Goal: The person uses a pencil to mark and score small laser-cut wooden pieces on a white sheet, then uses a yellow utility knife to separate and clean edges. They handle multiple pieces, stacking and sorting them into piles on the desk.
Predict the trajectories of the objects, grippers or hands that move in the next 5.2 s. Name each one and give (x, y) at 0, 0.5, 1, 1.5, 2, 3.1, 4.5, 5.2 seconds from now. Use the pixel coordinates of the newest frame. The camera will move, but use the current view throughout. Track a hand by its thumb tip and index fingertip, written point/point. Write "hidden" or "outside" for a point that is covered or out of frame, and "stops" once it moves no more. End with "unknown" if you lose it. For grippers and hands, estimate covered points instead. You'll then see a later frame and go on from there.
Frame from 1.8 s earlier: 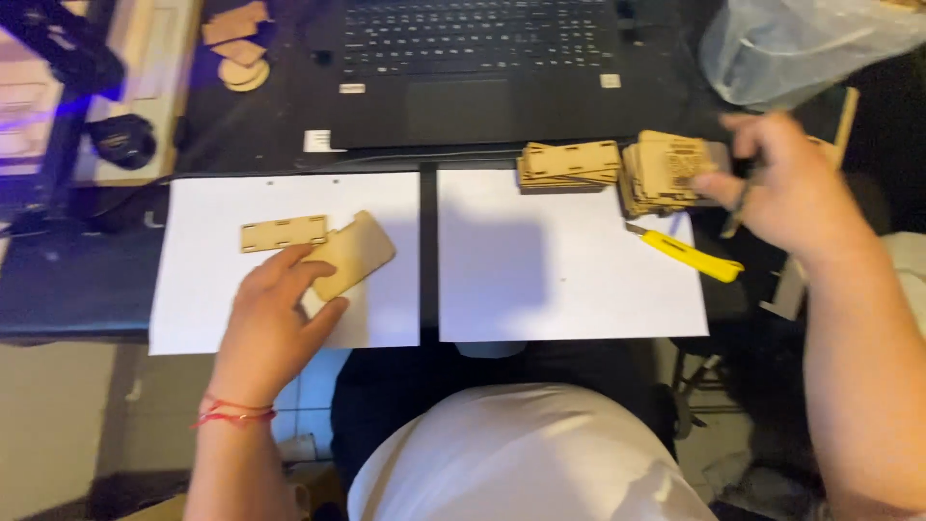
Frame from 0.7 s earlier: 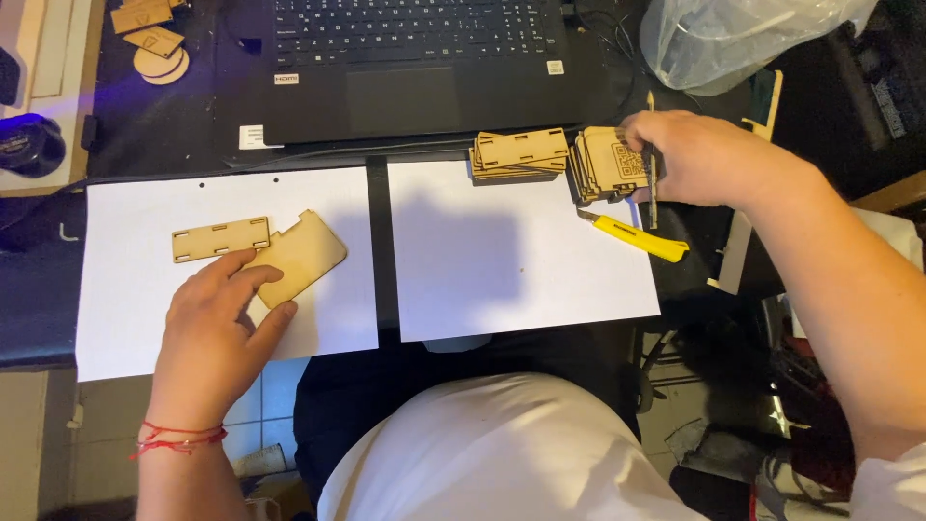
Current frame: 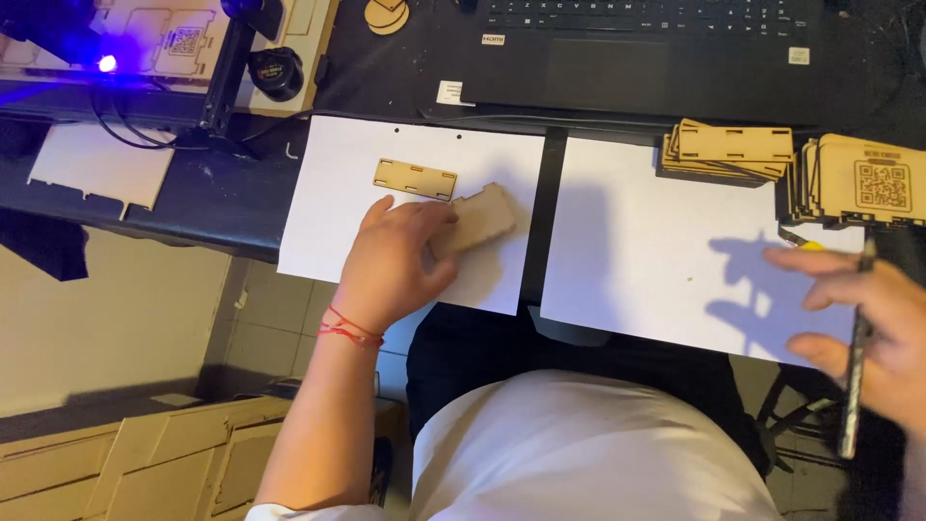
black pencil: (858, 347) (840, 396) outside outside outside (845, 319) (767, 254) (774, 255)
narrow slotted wooden piece: (415, 179) (415, 179) (415, 179) (428, 178) (466, 190) (712, 264) (651, 254) (653, 255)
plain tabbed wooden panel: (470, 223) (617, 241) (841, 262) (903, 177) (887, 177) stops
left hand: (445, 258)/(452, 221) (558, 206)/(574, 228) (688, 227)/(720, 209) (401, 208)/(413, 157) (452, 216)/(463, 182) (649, 251)/(681, 246) (653, 232)/(642, 242) (646, 231)/(640, 245)
right hand: (796, 345)/(806, 296) (773, 345)/(744, 317) outside/(914, 343) outside outside (773, 265)/(753, 244) (683, 262)/(680, 261) (693, 257)/(690, 267)

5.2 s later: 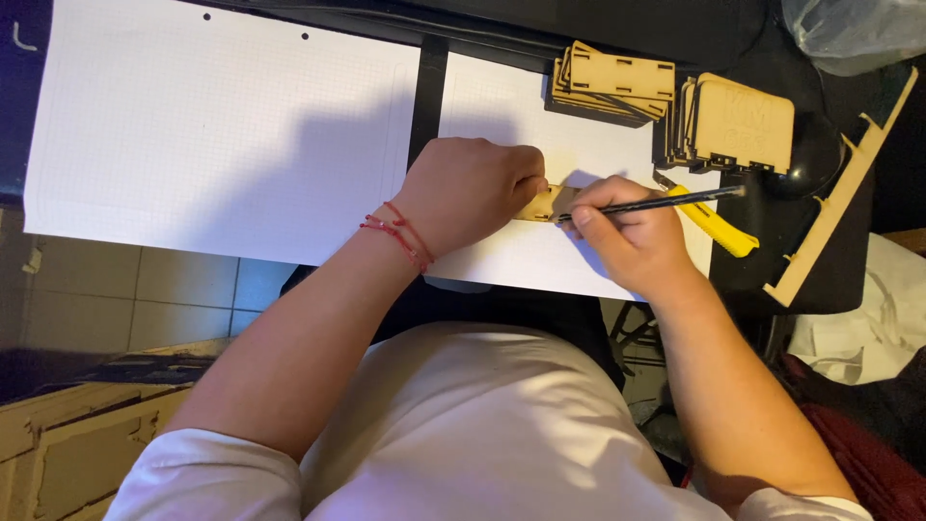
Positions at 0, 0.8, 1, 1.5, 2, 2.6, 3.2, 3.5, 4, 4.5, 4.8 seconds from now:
black pencil: (651, 203) (680, 206) (688, 211) (730, 220) (602, 225) (622, 241) (584, 244) outside outside (721, 265) (767, 282)
narrow slotted wooden piece: (538, 203) (545, 203) (547, 202) (549, 196) (541, 136) (540, 138) (539, 138) (544, 142) (544, 171) (611, 209) (650, 208)
left hand: (531, 175)/(525, 190) (529, 176)/(521, 193) (528, 172)/(521, 189) (529, 164)/(519, 185) (501, 102)/(517, 140) (503, 101)/(517, 140) (503, 106)/(520, 140) (516, 120)/(491, 158) (521, 145)/(519, 172) (574, 208)/(602, 177) (582, 242)/(591, 180)
right hand: (577, 205)/(573, 215) (605, 199)/(600, 217) (610, 205)/(601, 215) (653, 205)/(631, 204) (573, 210)/(582, 220) (607, 220)/(605, 232) (565, 240)/(577, 242) (922, 80)/outside outside (658, 211)/(709, 225) (696, 214)/(741, 248)

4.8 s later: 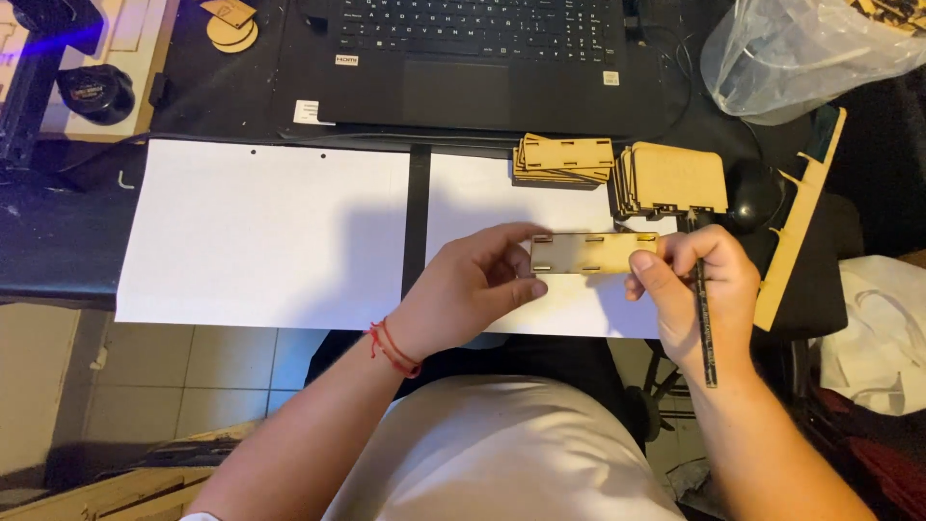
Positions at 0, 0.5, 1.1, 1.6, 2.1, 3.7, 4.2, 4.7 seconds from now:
black pencil: (702, 304) (742, 330) (714, 336) (826, 318) (923, 313) hidden hidden hidden
narrow slotted wooden piece: (593, 253) (583, 270) (584, 289) (610, 186) (583, 154) (573, 162) stops
plain tabbed wooden panel: (679, 178) (679, 178) (679, 178) (679, 178) (679, 178) hidden (686, 197) (635, 269)
stack of engraved wooden panels: (670, 182) (670, 182) (670, 182) (670, 182) (670, 182) (679, 191) (684, 202) (628, 252)
left hand: (539, 287)/(541, 237) (517, 277)/(541, 269) (564, 316)/(585, 275) (590, 200)/(614, 172) (567, 148)/(596, 119) (652, 221)/(628, 195) (675, 233)/(645, 199) (625, 309)/(610, 248)
right hand: (634, 254)/(675, 278) (655, 278)/(679, 285) (639, 292)/(673, 305) (741, 266)/(760, 273) (853, 290)/(815, 287) unknown

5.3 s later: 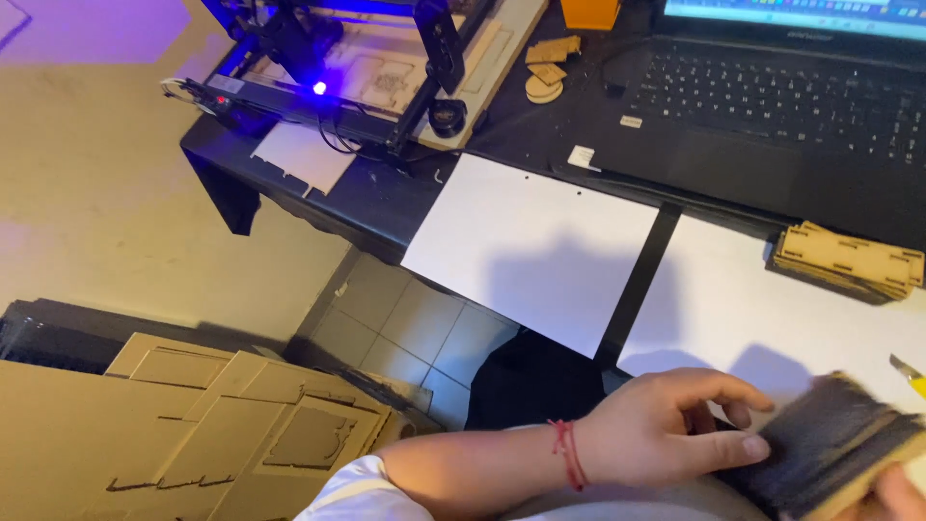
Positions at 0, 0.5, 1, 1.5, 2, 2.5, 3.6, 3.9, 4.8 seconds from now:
plain tabbed wooden panel: (878, 470) (833, 471) (869, 463) (870, 448) (866, 450) (911, 451) (849, 470) (872, 477) (889, 495)
stack of engraved wooden panels: (832, 452) (804, 449) (834, 436) (828, 424) (819, 423) (858, 427) (801, 450) (817, 442) (841, 472)
pair of wooden panels with QR code: hidden hidden hidden hidden hidden (732, 328) (747, 315) (747, 315) hidden
pair of tabbed wooden panels: hidden hidden hidden hidden hidden hidden (764, 428) (754, 395) (720, 330)
left hand: (759, 455)/(767, 413) (737, 418)/(754, 416) (744, 392)/(773, 398) (755, 380)/(766, 374) (738, 383)/(746, 377) (711, 320)/(706, 274) outside/(798, 364) (751, 426)/(783, 345) (696, 307)/(739, 283)
right hand: outside (819, 473)/(783, 401) (849, 462)/(818, 398) (854, 439)/(842, 390) (860, 443)/(838, 398) (913, 434)/(863, 380) (865, 465)/(784, 414) (882, 476)/(828, 404) (899, 497)/(873, 436)

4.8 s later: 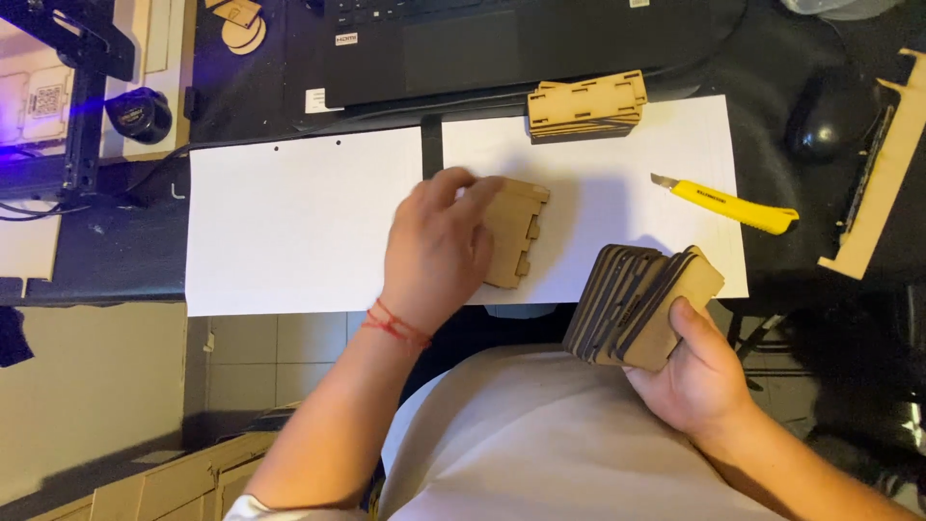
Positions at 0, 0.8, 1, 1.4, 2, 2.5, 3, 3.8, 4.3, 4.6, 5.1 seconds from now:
plain tabbed wooden panel: (673, 310) (537, 321) (538, 312) (532, 303) (571, 323) (669, 331) (789, 296) (628, 342) (622, 349) (639, 340) (620, 314)
stack of engraved wooden panels: (641, 307) (516, 323) (522, 316) (516, 307) (555, 324) (646, 326) (751, 289) (595, 343) (591, 343) (614, 343) (594, 316)
small bunch of tabbed wooden panels: hidden hidden hidden hidden hidden hidden hidden hidden (551, 314) (529, 328) (529, 275)
left hand: (475, 224)/(500, 182) (516, 204)/(519, 192) (545, 189)/(537, 179) (540, 183)/(540, 182) outside/(714, 21) outside (910, 162)/(839, 159) (515, 352)/(533, 335) (518, 338)/(533, 325) (493, 336)/(496, 324) (487, 274)/(491, 267)
right hand: (680, 306)/(651, 264) (517, 329)/(504, 308) (514, 312)/(503, 296) (519, 299)/(505, 282) (580, 327)/(534, 265) (681, 336)/(637, 297) (816, 295)/(733, 249) (625, 347)/(593, 313) (615, 360)/(591, 311) (636, 349)/(608, 311) (613, 323)/(582, 280)

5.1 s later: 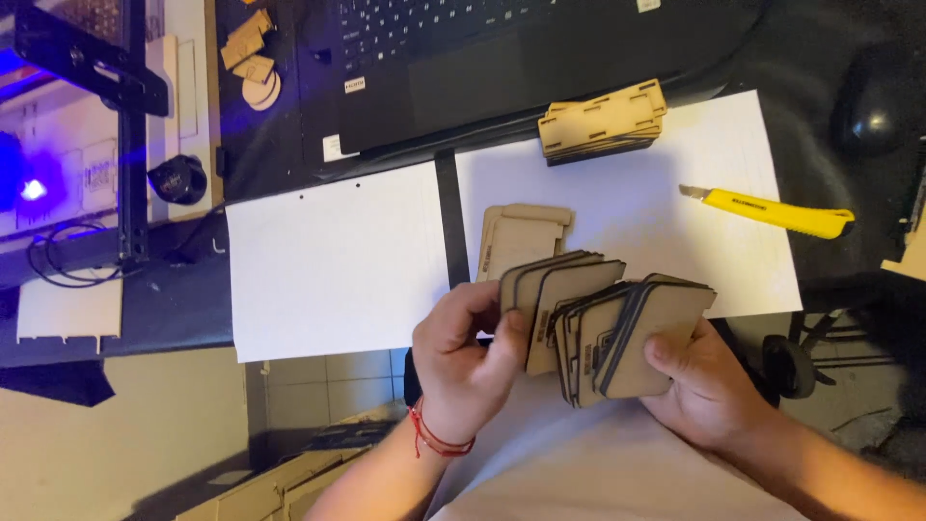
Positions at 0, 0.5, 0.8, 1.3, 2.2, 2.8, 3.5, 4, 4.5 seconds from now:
plain tabbed wooden panel: (658, 337) (688, 319) (688, 335) (678, 346) (694, 333) (700, 308) (700, 321) (694, 319) (707, 321)
stack of engraved wooden panels: (629, 340) (653, 319) (647, 346) (640, 352) (671, 331) (664, 305) (670, 319) (672, 320) (684, 321)
small bunch of tabbed wooden panels: (556, 307) (520, 275) (522, 275) (522, 275) hidden hidden hidden hidden hidden
pair of wooden panels with QR code: hidden hidden hidden hidden (548, 310) (531, 301) (508, 267) (508, 267) hidden
pair of tabbed wooden panels: hidden hidden hidden hidden hidden (597, 297) (599, 303) (574, 298) (527, 275)
left hand: (511, 312)/(515, 302) (481, 263)/(496, 259) (548, 359)/(513, 224) (579, 379)/(582, 321) (520, 303)/(506, 264) (510, 262)/(493, 253) (582, 334)/(590, 304) (530, 297)/(538, 304) (502, 286)/(494, 300)
right hand: (650, 349)/(615, 300) (689, 325)/(649, 277) (694, 334)/(651, 313) (680, 349)/(625, 311) (689, 340)/(646, 271) (702, 311)/(678, 276) (696, 320)/(670, 289) (692, 318)/(668, 291) (705, 335)/(685, 271)

